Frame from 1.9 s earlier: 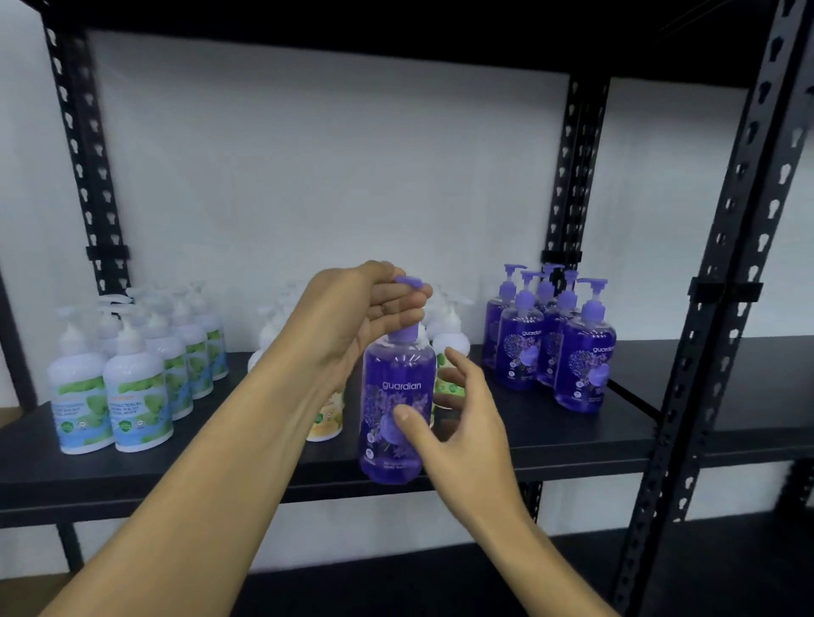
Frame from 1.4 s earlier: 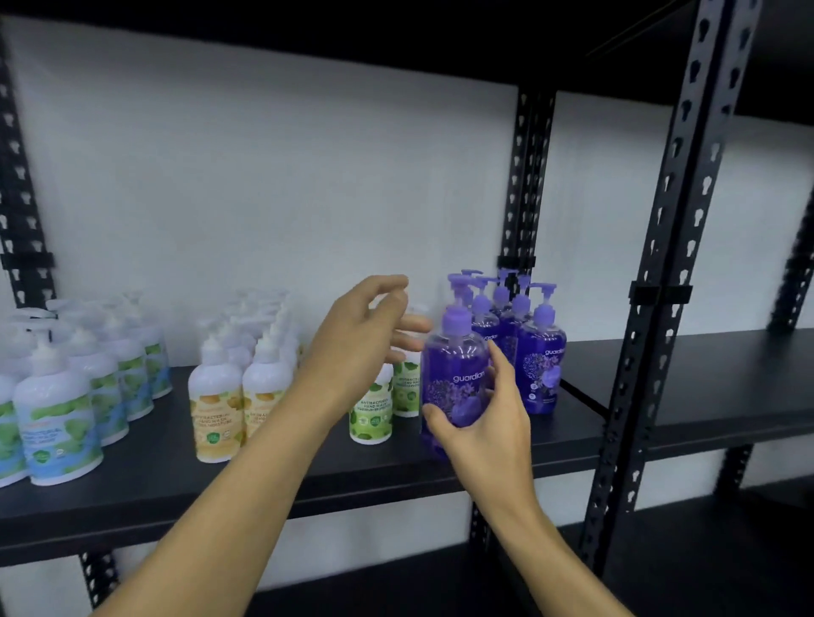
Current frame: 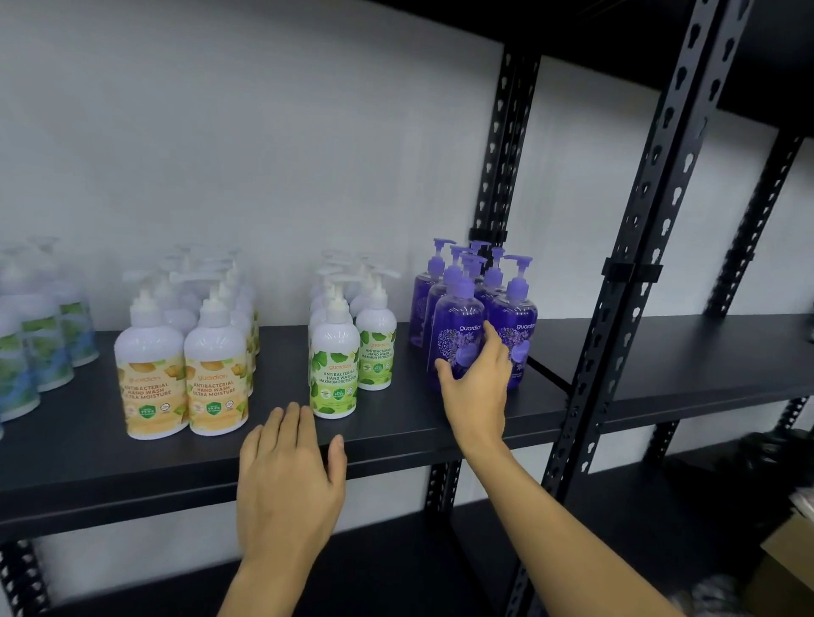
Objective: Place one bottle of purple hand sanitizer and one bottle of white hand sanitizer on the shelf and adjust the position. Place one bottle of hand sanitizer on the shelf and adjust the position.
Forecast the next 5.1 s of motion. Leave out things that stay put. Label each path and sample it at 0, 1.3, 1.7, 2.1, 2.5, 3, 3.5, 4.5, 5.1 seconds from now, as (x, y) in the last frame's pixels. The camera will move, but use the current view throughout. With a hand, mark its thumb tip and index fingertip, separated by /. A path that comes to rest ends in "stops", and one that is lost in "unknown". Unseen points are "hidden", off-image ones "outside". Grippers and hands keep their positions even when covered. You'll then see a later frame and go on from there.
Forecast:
white pump bottle with green label: hidden hidden hidden hidden outside outside outside (524, 431) (436, 377)
left hand: (331, 441)/(298, 429) (346, 452)/(305, 434) (510, 559)/(493, 507) outside outside outside outside (525, 449)/(506, 380) (451, 393)/(425, 348)
right hand: (443, 359)/(489, 323) (452, 367)/(494, 333) (525, 515)/(531, 482) outside outside outside outside (535, 315)/(525, 344) (455, 267)/(449, 296)

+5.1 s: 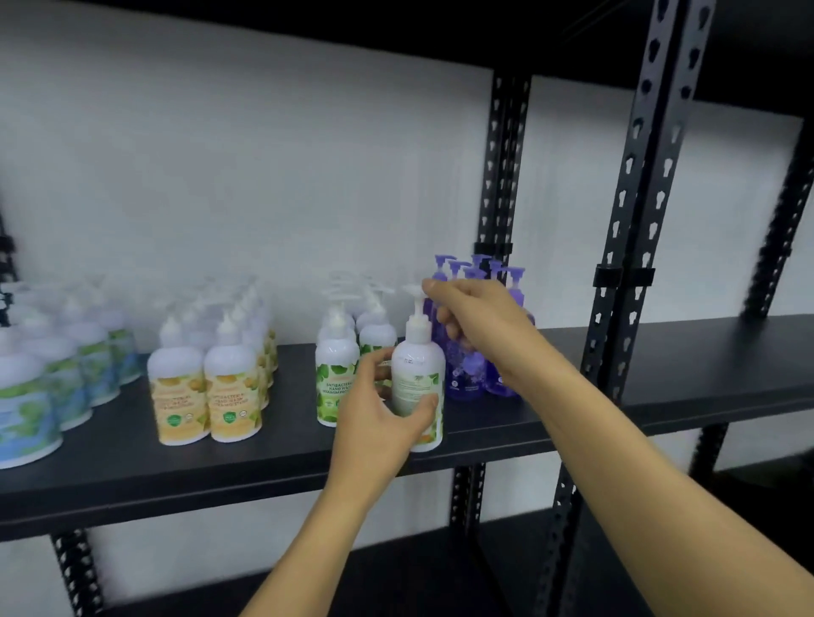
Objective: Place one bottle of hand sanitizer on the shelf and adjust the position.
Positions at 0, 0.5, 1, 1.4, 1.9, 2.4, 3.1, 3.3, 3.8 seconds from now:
white pump bottle with green label: (417, 383) (387, 361) (387, 374) (386, 374) (382, 372) stops
left hand: (435, 398)/(407, 356) (407, 371)/(371, 329) (335, 399)/(305, 352) (344, 403)/(305, 376) (344, 414)/(313, 410) (342, 432)/(305, 418) stops
right hand: (429, 282)/(427, 308) (375, 350)/(386, 324) (372, 361)/(388, 337) (382, 371)/(393, 336) (367, 389)/(399, 345) (372, 399)/(397, 340) (373, 400)/(397, 338) (371, 399)/(397, 337) (381, 402)/(397, 339)

